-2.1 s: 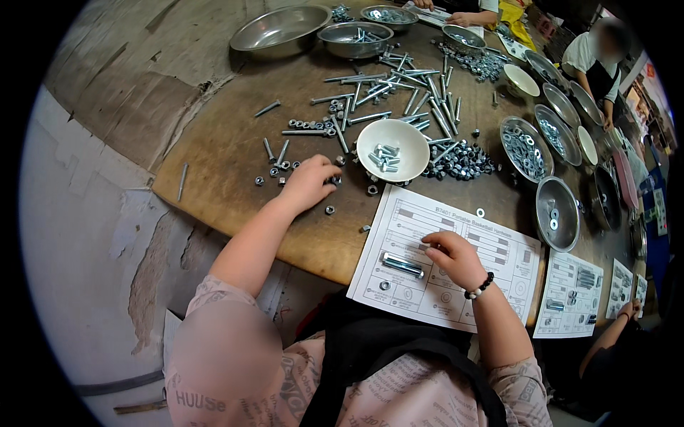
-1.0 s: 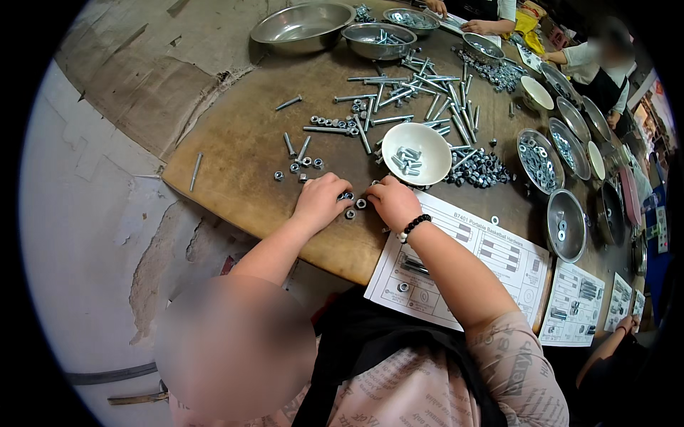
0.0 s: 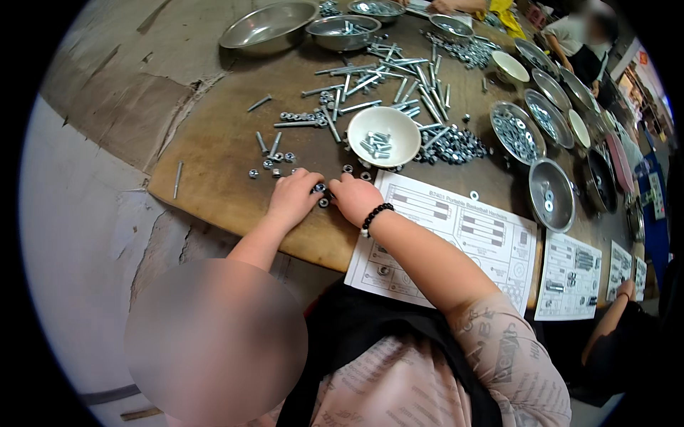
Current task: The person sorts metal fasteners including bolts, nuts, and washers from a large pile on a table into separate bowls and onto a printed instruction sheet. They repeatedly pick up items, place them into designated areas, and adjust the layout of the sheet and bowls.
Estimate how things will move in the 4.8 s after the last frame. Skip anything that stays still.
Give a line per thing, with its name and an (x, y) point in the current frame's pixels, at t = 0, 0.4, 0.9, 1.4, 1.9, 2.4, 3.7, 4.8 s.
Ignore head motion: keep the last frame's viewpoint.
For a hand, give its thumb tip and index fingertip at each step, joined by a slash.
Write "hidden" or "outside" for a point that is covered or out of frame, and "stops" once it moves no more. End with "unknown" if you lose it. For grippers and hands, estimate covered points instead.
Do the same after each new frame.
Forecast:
pair of large silver nuts: (330, 195) (458, 224) (445, 254) stops
pair of large silver nuts: (318, 188) (325, 183) (438, 228) (445, 242) stops
bunch of long silver bolts: hidden hidden hidden hidden hidden hidden (393, 93) (491, 225)
long silver bolts: hidden hidden hidden hidden hidden (433, 110) (494, 156) (535, 238)
left hand: (319, 194)/(320, 182) (322, 188)/(323, 175) (433, 234)/(439, 224) (434, 260)/(446, 235) (425, 178)/(429, 156) (391, 120)/(381, 108) (405, 88)/(405, 87) (483, 236)/(493, 215)
right hand: (336, 197)/(337, 191) (450, 233)/(451, 220) (447, 266)/(454, 250) (444, 263)/(453, 243) (466, 239)/(469, 224) (433, 145)/(434, 130) (496, 169)/(494, 165) (531, 236)/(532, 228)

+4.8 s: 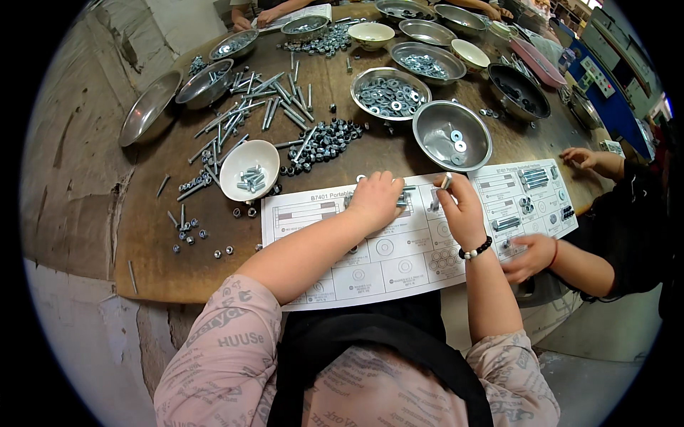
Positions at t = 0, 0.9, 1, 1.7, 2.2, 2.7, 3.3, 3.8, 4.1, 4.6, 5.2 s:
bunch of long silver bolts: (402, 196) (385, 209) (385, 209) (389, 207) (378, 209) (378, 209) (378, 209) (378, 209) (378, 209) (378, 209) (386, 206)
long silver bolts: (441, 191) (384, 197) (385, 197) (391, 195) (373, 199) (373, 199) (373, 199) (373, 199) (373, 199) (373, 199) (382, 195)
pair of short silver bolts: hidden hidden hidden hidden hidden (257, 176) (286, 158) (423, 175) (436, 194) stops
left hand: (396, 212)/(397, 187) (368, 226)/(367, 193) (370, 226)/(368, 193) (378, 227)/(375, 195) (334, 194)/(330, 175) (246, 178)/(252, 171) (281, 167)/(282, 160) (410, 186)/(412, 177) (429, 204)/(428, 194) (436, 207)/(438, 185) (367, 219)/(365, 190)
right hand: (438, 191)/(436, 182) (423, 174)/(408, 168) (426, 173)/(409, 167) (431, 173)/(406, 168) (403, 170)/(396, 165) (393, 176)/(386, 172) (392, 180)/(388, 170) (434, 177)/(434, 171) (442, 191)/(442, 188) (442, 187)/(438, 182) (403, 192)/(401, 179)

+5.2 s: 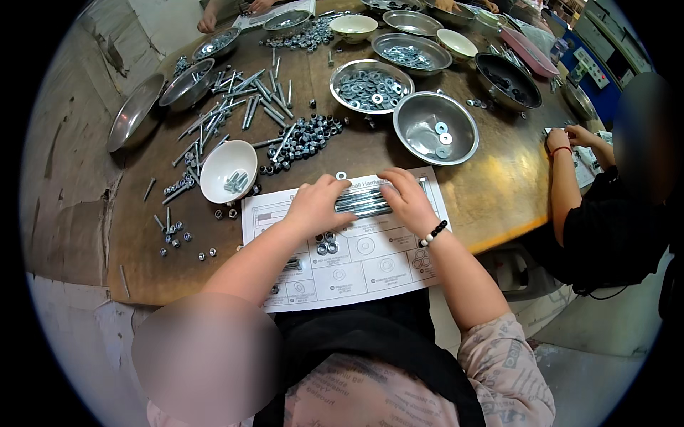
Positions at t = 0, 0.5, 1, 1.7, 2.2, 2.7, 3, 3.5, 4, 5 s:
pair of dark lock nuts: hidden hidden hidden hidden (345, 163) (345, 162) (346, 166) (375, 167) (442, 254) (440, 256)
pair of dark lock nuts: hidden hidden hidden hidden (332, 164) (332, 164) (333, 166) (333, 160) (419, 252) (424, 260)
left hand: (349, 216)/(346, 187) (350, 225)/(352, 194) (319, 161)/(301, 132) (319, 128)/(311, 111) (327, 159)/(327, 156) (331, 171)/(331, 160) (334, 172)/(333, 164) (335, 169)/(336, 159) (415, 258)/(420, 247) (301, 174)/(301, 157)
right hand: (384, 188)/(383, 174) (393, 175)/(383, 170) (344, 156)/(343, 144) (362, 162)/(363, 149) (354, 158)/(350, 153) (351, 160)/(347, 156) (350, 167)/(344, 160) (377, 179)/(373, 166) (445, 261)/(441, 251) (373, 177)/(369, 169)

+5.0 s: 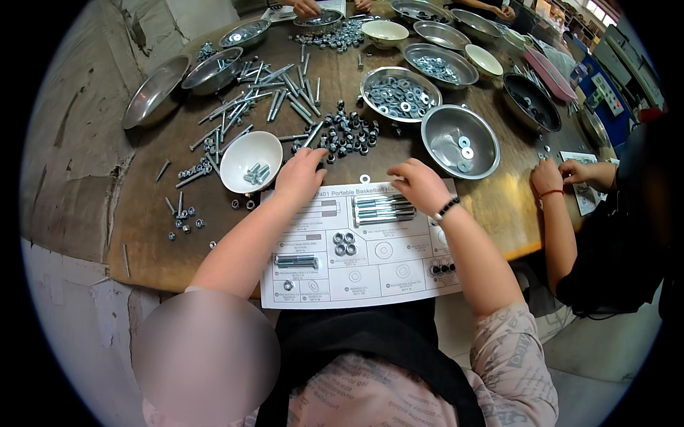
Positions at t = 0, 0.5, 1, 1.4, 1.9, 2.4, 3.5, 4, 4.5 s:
pair of dark lock nuts: hidden (364, 151) (445, 210) (455, 248) (451, 257) stops
pair of dark lock nuts: hidden (337, 160) (334, 160) (426, 236) (436, 258) stops
large flat silver washers: (466, 147) (466, 147) (466, 147) (466, 147) (466, 147) (466, 147) (465, 148) (450, 207) (444, 232)
left hand: (322, 173)/(323, 156) (329, 167)/(334, 154) (334, 168)/(334, 157) (419, 239)/(423, 229) (429, 257)/(441, 253) (413, 248)/(429, 241) (241, 226)/(243, 217) unknown
right hand: (394, 183)/(390, 175) (366, 158)/(368, 151) (444, 218)/(444, 207) (459, 252)/(455, 244) (456, 255)/(453, 250) (467, 235)/(465, 230) (467, 157)/(467, 144) (454, 209)/(451, 198) (444, 240)/(441, 228)

